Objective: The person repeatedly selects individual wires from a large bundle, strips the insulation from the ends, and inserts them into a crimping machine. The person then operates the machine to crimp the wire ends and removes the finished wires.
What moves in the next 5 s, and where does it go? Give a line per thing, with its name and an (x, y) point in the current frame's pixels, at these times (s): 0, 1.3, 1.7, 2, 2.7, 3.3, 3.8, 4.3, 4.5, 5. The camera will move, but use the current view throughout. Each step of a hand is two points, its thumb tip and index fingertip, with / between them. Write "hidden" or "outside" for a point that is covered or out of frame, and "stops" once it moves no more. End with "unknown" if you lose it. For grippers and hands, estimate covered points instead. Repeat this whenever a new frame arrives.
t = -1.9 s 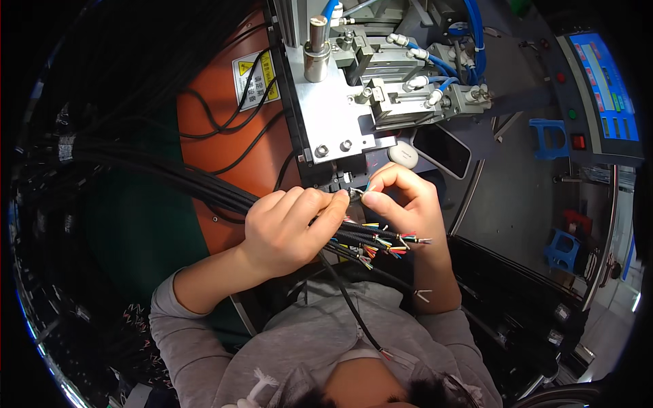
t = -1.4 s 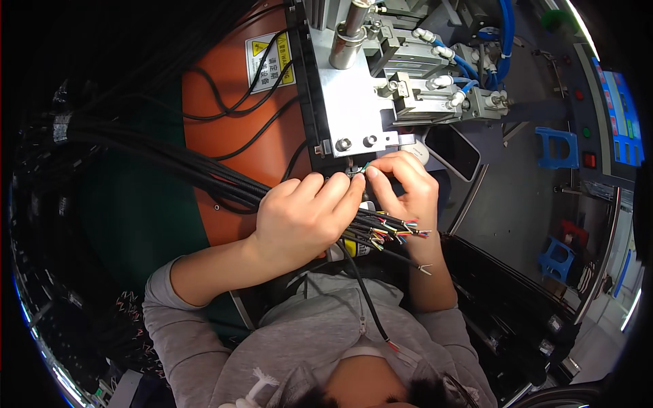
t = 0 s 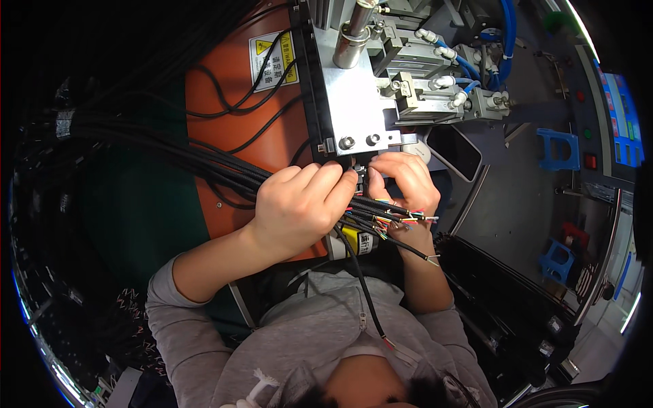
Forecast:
black cable with colored wire ends: hidden (370, 198) (364, 197) (360, 185) (362, 171) (360, 169) hidden hidden hidden hidden
left hand: (338, 189)/(348, 174) (349, 218)/(358, 191) (343, 204)/(352, 187) (339, 207)/(349, 186) (341, 196)/(363, 178) (343, 193)/(359, 172) (322, 195)/(329, 180) (355, 212)/(360, 187) (355, 219)/(353, 187) (340, 205)/(348, 189)
right hand: (372, 172)/(377, 165) (363, 210)/(384, 196) (362, 197)/(370, 191) (368, 186)/(382, 183) (375, 169)/(380, 169) (370, 168)/(369, 173) (378, 169)/(383, 164) (368, 200)/(384, 197) (361, 203)/(381, 183) (366, 186)/(379, 182)

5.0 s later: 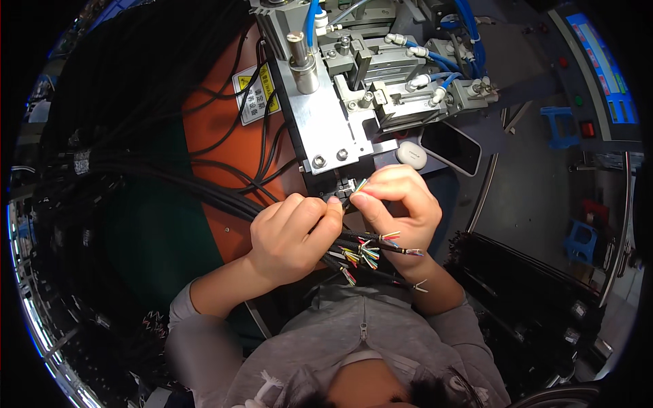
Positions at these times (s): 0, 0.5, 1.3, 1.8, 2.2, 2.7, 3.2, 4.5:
bundle of black cables: (214, 194) (219, 198) (223, 204) (219, 193) (217, 192) (216, 192) (215, 191) (224, 197)
black cable with colored wire ends: (348, 200) (361, 193) (352, 184) (348, 182) hidden hidden hidden hidden
black cable with colored wire ends: hidden hidden hidden hidden hidden (350, 197) (346, 198) (352, 184)
left hand: (332, 217)/(336, 202) (334, 226)/(351, 195) (325, 207)/(351, 187) (328, 207)/(341, 185) (318, 212)/(325, 192) (343, 214)/(336, 198) (339, 211)/(334, 205) (333, 208)/(348, 188)
right hand: (352, 197)/(363, 192) (370, 196)/(374, 193) (363, 184)/(368, 184) (359, 177)/(365, 176) (366, 223)/(367, 207) (352, 195)/(372, 174) (345, 202)/(352, 195) (363, 180)/(366, 183)

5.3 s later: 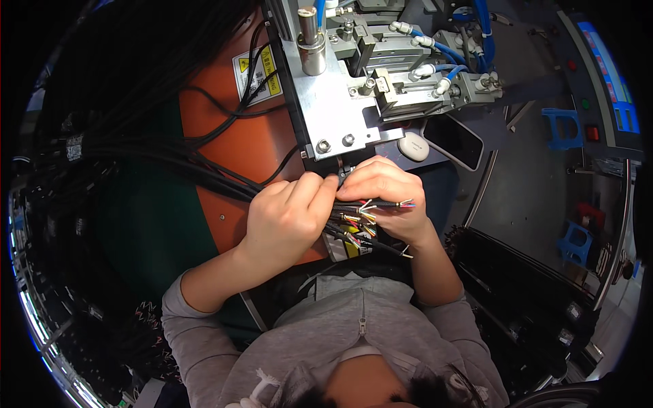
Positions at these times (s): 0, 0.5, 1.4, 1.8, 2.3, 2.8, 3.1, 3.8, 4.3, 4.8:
bundle of black cables: (212, 175) (212, 177) (217, 183) (218, 191) (215, 179) stops
black cable with colored wire ends: (339, 186) (355, 187) (359, 181) (354, 173) (353, 171) hidden hidden hidden hidden hidden
black cable with colored wire ends: hidden (382, 220) (385, 213) (380, 210) (382, 189) (376, 200) (362, 198) (345, 190) stops
left hand: (324, 198)/(333, 176) (342, 205)/(345, 183) (334, 214)/(350, 185) (324, 195)/(350, 175) (327, 195)/(341, 173) (322, 196)/(325, 179) (350, 211)/(350, 189) (337, 199)/(337, 185) (334, 196)/(331, 189) (334, 195)/(331, 188)
right hand: (350, 209)/(345, 191) (356, 187)/(374, 170) (368, 181)/(370, 175) (365, 174)/(370, 175) (361, 168)/(361, 172) (377, 207)/(381, 195) (363, 204)/(363, 191) (357, 185)/(355, 174) (347, 191)/(355, 181) (351, 186)/(356, 179)

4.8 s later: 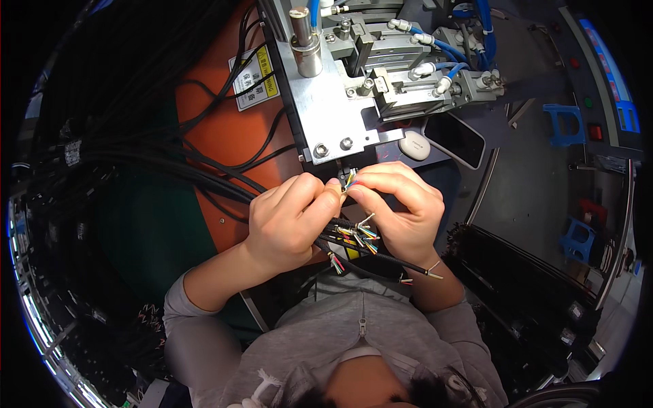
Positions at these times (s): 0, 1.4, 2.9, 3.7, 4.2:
black cable with colored wire ends: (343, 191) (355, 175) (351, 180) (345, 172) hidden
left hand: (334, 197)/(331, 191) (333, 204)/(349, 177) (331, 204)/(338, 182) (316, 204)/(322, 183) (350, 207)/(349, 187)
right hand: (352, 188)/(356, 181) (366, 172)/(370, 174) (358, 191)/(358, 170) (368, 188)/(364, 173) (364, 199)/(372, 182)

